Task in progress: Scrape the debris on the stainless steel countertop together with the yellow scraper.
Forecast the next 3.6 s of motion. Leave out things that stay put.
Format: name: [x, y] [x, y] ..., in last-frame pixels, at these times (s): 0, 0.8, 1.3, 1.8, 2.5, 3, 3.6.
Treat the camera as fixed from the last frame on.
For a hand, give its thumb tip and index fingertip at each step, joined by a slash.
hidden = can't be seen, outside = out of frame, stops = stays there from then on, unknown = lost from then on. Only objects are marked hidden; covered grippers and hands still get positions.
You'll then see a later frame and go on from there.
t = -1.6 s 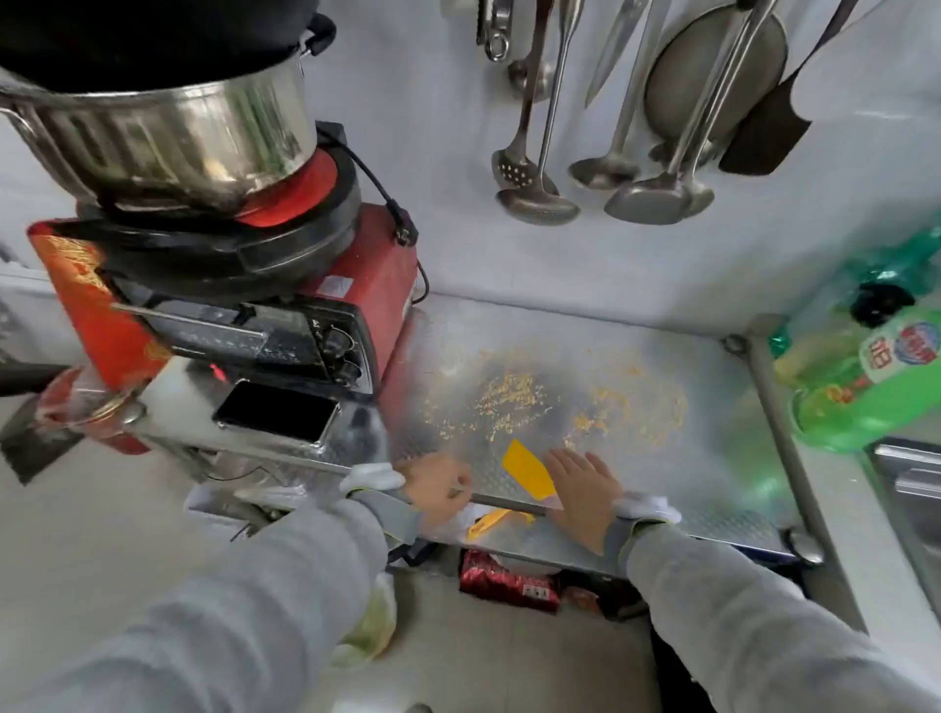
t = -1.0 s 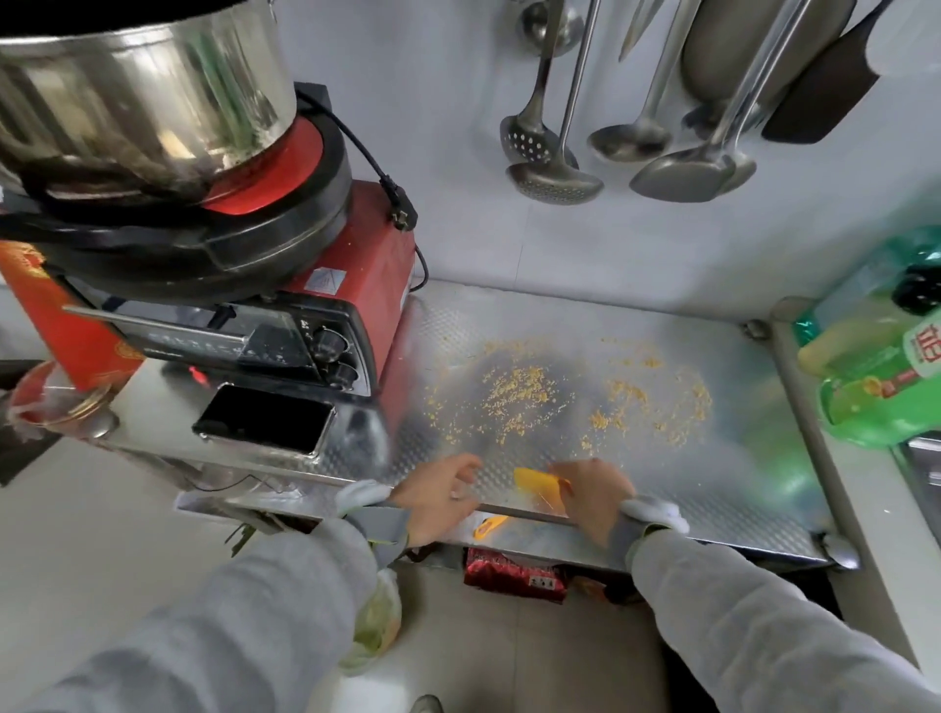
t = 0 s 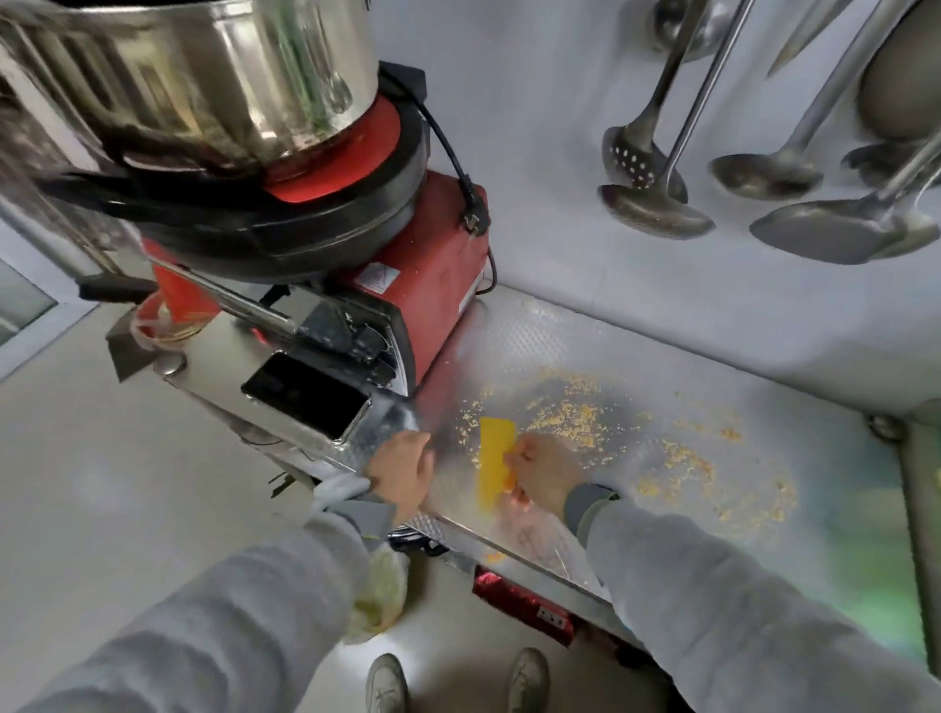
yellow plastic scraper: [497, 456] [553, 475] [458, 428] [491, 397] [581, 416] [492, 425] [533, 378]
pile of yellow crumbs: [617, 441] [622, 444] [621, 446] [638, 452] [660, 467] [653, 452] [709, 473]
left hand: [429, 446]/[428, 440] [440, 459]/[450, 423] [425, 442]/[430, 404] [422, 441]/[424, 414] [437, 445]/[434, 435] [447, 428]/[445, 409] [492, 421]/[499, 399]
right hand: [513, 451]/[515, 472] [560, 474]/[562, 492] [469, 425]/[471, 438] [506, 392]/[508, 397] [586, 426]/[591, 429] [501, 422]/[501, 440] [542, 378]/[541, 387]

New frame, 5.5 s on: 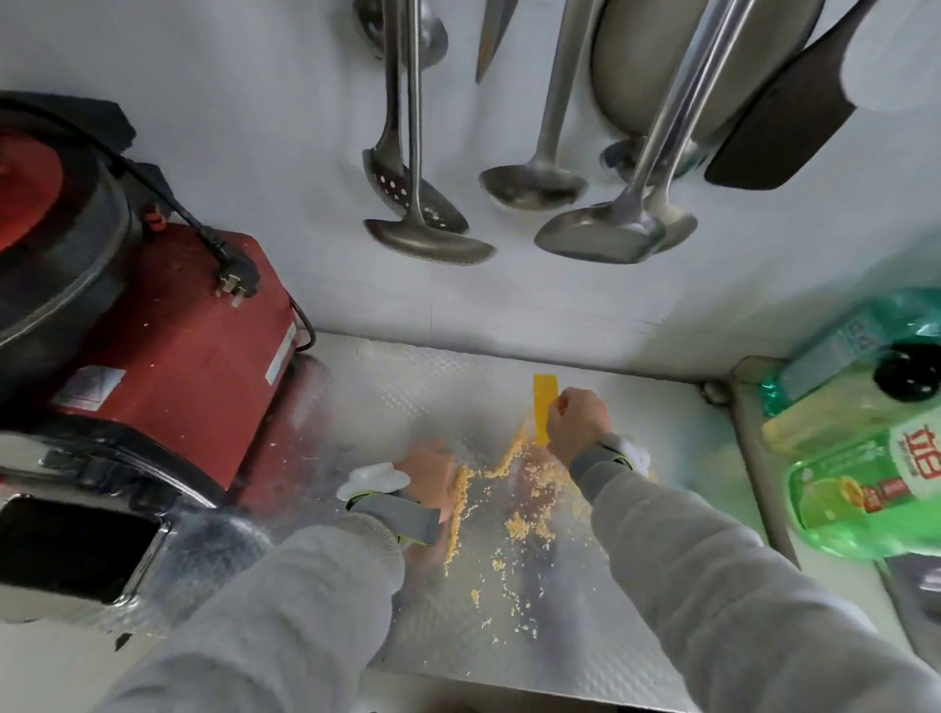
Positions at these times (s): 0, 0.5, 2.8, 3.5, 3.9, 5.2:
yellow plastic scraper: [547, 407] [537, 391] [579, 509] [635, 413] [631, 499] [526, 503]
pile of yellow crumbs: [515, 500] [525, 502] [548, 529] [569, 527] [578, 530] [502, 532]
left hand: [447, 470]/[443, 462] [452, 444]/[455, 405] [522, 448]/[517, 430] [560, 443]/[555, 423] [574, 466]/[571, 450] [461, 490]/[471, 476]
right hand: [557, 407]/[549, 418] [568, 395]/[558, 389] [615, 497]/[600, 498] [662, 415]/[655, 417] [662, 531]/[668, 533] [538, 518]/[537, 532]

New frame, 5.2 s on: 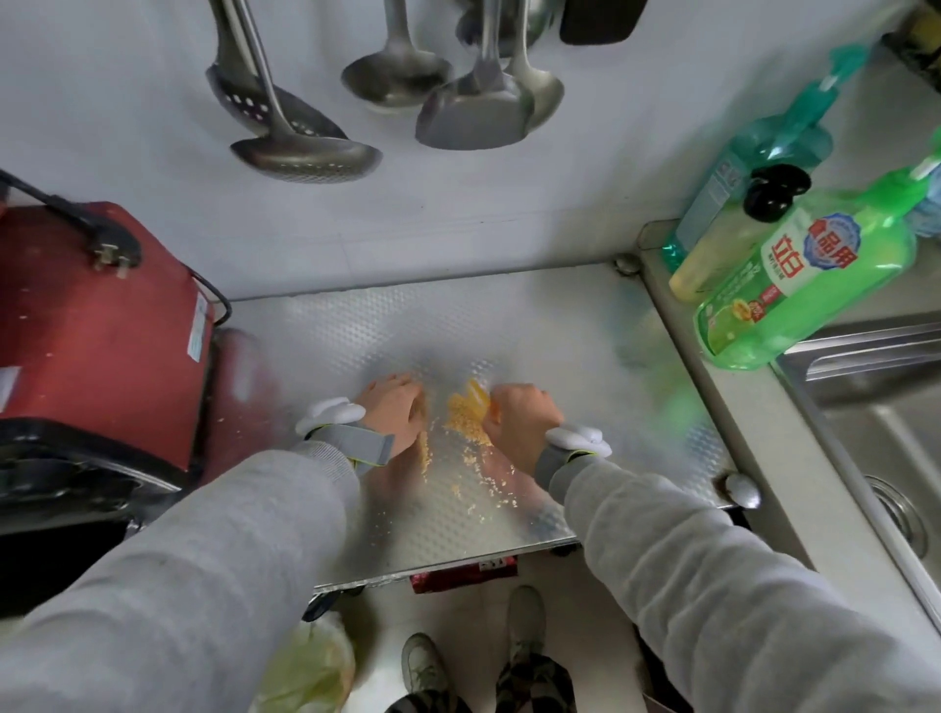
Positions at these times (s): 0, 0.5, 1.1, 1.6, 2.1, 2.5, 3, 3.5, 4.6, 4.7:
yellow plastic scraper: [478, 400] [453, 384] [428, 447] [420, 463] [474, 487] [464, 412] [465, 475] [514, 417] [518, 435] [516, 439]
pile of yellow crumbs: [463, 431] [449, 428] [456, 463] [471, 480] [492, 481] [489, 456] [496, 481] [518, 470] [520, 461] [510, 451]
left hand: [416, 407]/[424, 395] [376, 422]/[371, 380] [375, 457]/[365, 412] [380, 506]/[360, 465] [383, 507]/[361, 460] [405, 487]/[389, 437] [414, 487]/[400, 442] [438, 497]/[424, 460] [515, 408]/[536, 445] [493, 405]/[532, 413]
right hand: [492, 409]/[494, 421] [477, 387]/[474, 394] [454, 414]/[425, 422] [440, 431]/[408, 436] [478, 450]/[456, 467] [490, 386]/[468, 394] [485, 440]/[453, 444] [549, 412]/[525, 408] [523, 451]/[512, 458] [524, 448]/[515, 453]

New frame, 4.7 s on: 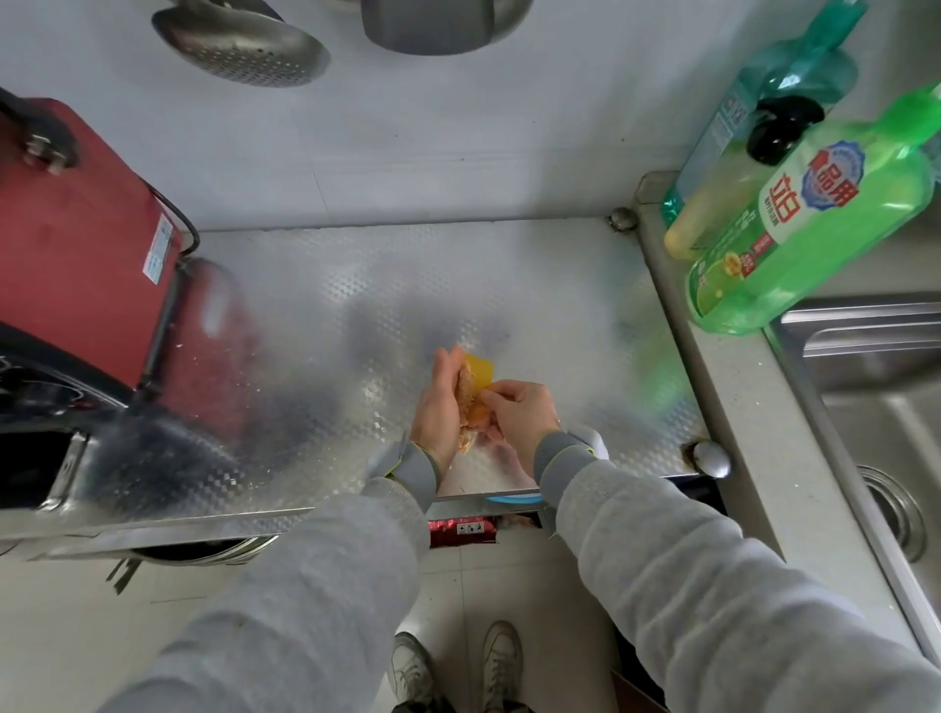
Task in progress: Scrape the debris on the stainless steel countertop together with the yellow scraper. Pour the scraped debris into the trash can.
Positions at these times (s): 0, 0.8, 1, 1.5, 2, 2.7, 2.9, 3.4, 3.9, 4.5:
yellow plastic scraper: [476, 388] [242, 469] [141, 580] [194, 671] [302, 618] [259, 638] [204, 662] [241, 573] [483, 374] [446, 398]
pile of yellow crumbs: [466, 398] [233, 477] [136, 589] [188, 683] [247, 636] [247, 636] hidden hidden hidden hidden
left hand: [449, 346]/[491, 359] [124, 484]/[197, 436] [13, 616]/[95, 551] [120, 699]/[164, 660] [227, 648]/[249, 637] [192, 663]/[216, 649] [146, 684]/[178, 668] [153, 610]/[149, 635] [381, 428]/[376, 404] [409, 425]/[385, 402]
right hand: [485, 398]/[473, 402] [266, 460]/[255, 486] [172, 564]/[158, 598] [214, 665]/[207, 685] [305, 611]/[304, 618] [268, 622]/[268, 636] [216, 650]/[214, 664] [281, 568]/[262, 602] [511, 368]/[494, 365] [465, 400]/[472, 404]

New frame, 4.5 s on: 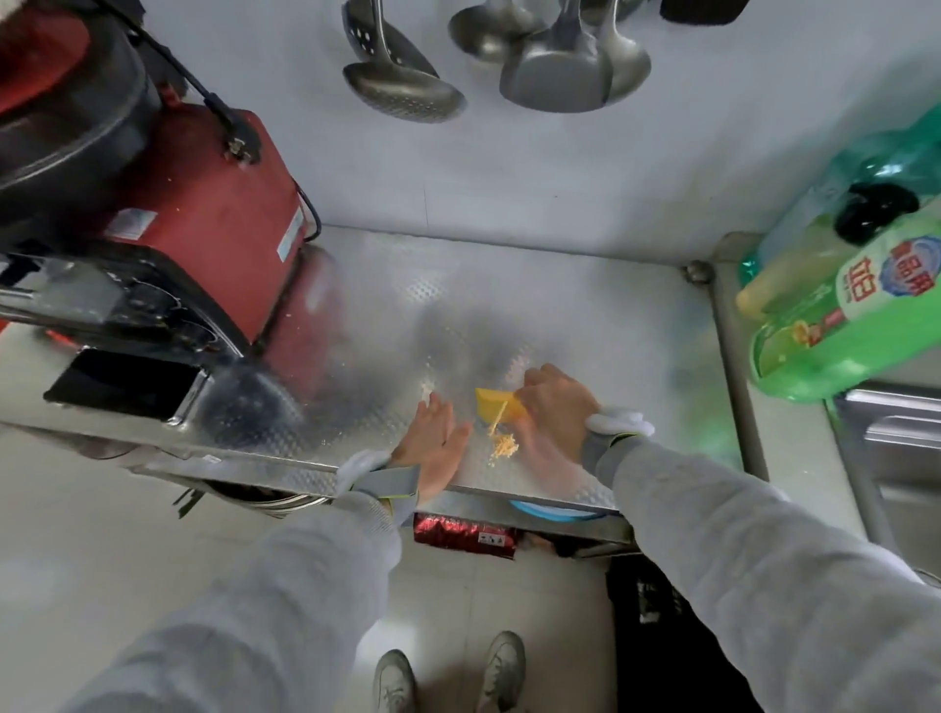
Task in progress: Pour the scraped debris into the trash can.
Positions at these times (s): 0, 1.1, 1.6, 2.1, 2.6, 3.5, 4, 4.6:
yellow plastic scraper: [501, 404] [468, 456] [518, 418] [507, 440] [506, 458] [496, 478] [497, 477] [490, 495]
left hand: [466, 420]/[447, 396] [429, 479]/[441, 493] [529, 533]/[541, 546] [523, 504]/[548, 523] [500, 480]/[537, 517] [501, 482]/[535, 494] [505, 484]/[535, 493] [502, 491]/[523, 504]
right hand: [518, 409]/[523, 415] [512, 448]/[494, 455] [554, 421]/[535, 415] [531, 458]/[523, 436] [537, 459]/[523, 443] [533, 479]/[511, 469] [539, 488]/[514, 477] [530, 504]/[507, 492]

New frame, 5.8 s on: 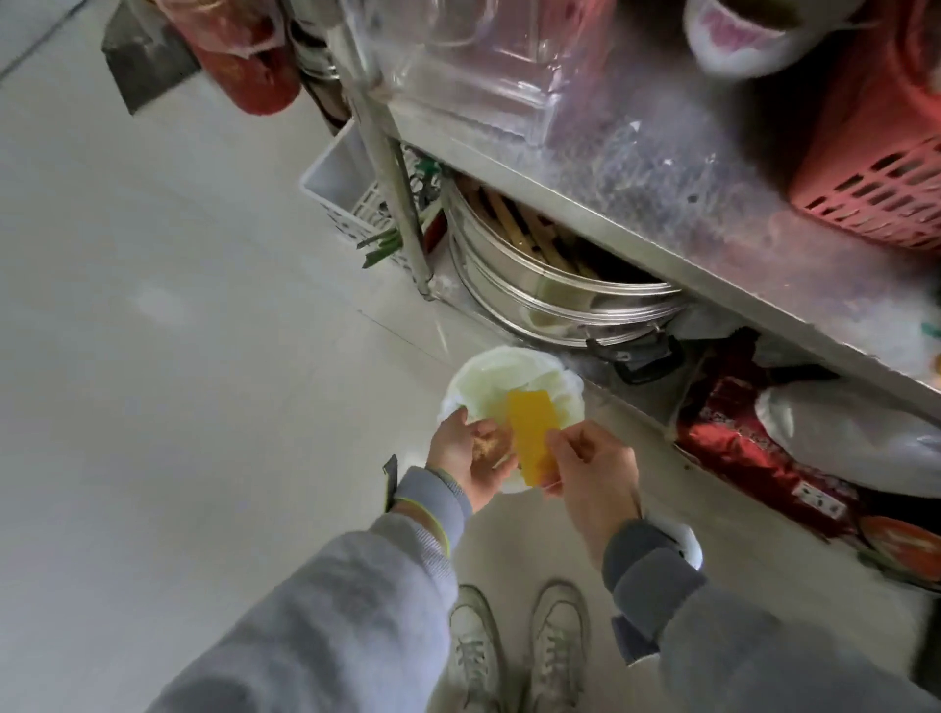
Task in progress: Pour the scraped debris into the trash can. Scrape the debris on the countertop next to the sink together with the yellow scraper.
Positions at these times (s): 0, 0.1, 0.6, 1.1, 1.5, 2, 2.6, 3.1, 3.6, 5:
yellow plastic scraper: [534, 434] [532, 423] [532, 424] [559, 442] [796, 475] hidden hidden hidden hidden hidden
left hand: [470, 410]/[498, 416] [468, 389]/[504, 401] [512, 432]/[516, 397] [490, 416]/[512, 427] [658, 449]/[621, 459] unknown
right hand: [552, 437]/[550, 455] [548, 422]/[544, 436] [546, 421]/[540, 432] [575, 435]/[572, 442] [842, 490]/[854, 514] unknown

